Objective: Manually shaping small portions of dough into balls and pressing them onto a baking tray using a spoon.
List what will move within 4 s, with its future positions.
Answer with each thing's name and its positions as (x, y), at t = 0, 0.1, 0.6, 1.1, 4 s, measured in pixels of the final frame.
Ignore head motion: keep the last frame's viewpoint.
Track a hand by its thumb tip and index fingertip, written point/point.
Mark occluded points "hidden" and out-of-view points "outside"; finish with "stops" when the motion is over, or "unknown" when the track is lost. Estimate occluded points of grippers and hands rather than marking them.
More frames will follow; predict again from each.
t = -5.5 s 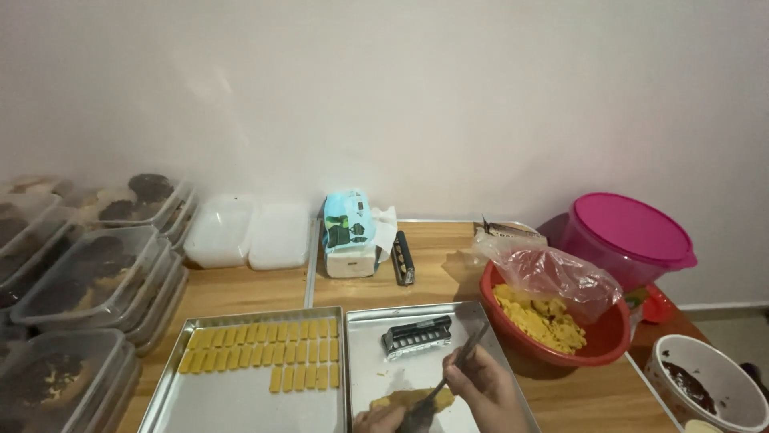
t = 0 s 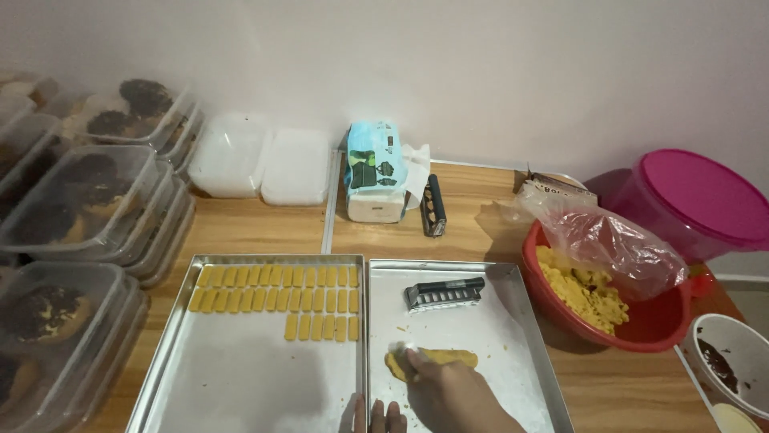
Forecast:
metal spoon: (406, 358) (403, 365) (417, 355) hidden (422, 355)
right hand: (417, 370)/(409, 370) (402, 406)/(399, 365) (438, 366)/(408, 345) (403, 342)/(416, 354) (429, 399)/(425, 353)

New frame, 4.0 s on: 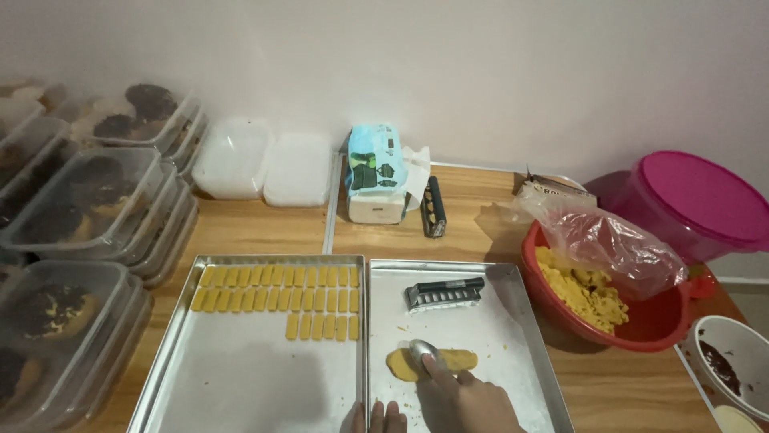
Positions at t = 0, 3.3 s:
metal spoon: (423, 355) (487, 355)
right hand: (430, 399)/(426, 353) (491, 369)/(477, 338)

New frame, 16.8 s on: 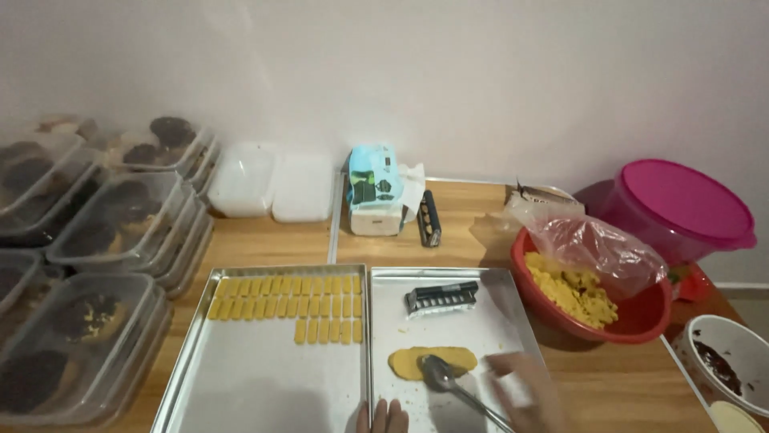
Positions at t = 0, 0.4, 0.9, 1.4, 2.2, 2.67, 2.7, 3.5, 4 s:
metal spoon: (445, 378) (437, 369) (429, 362) (427, 365) (431, 361) (432, 361) (432, 358) (451, 348) (438, 354)

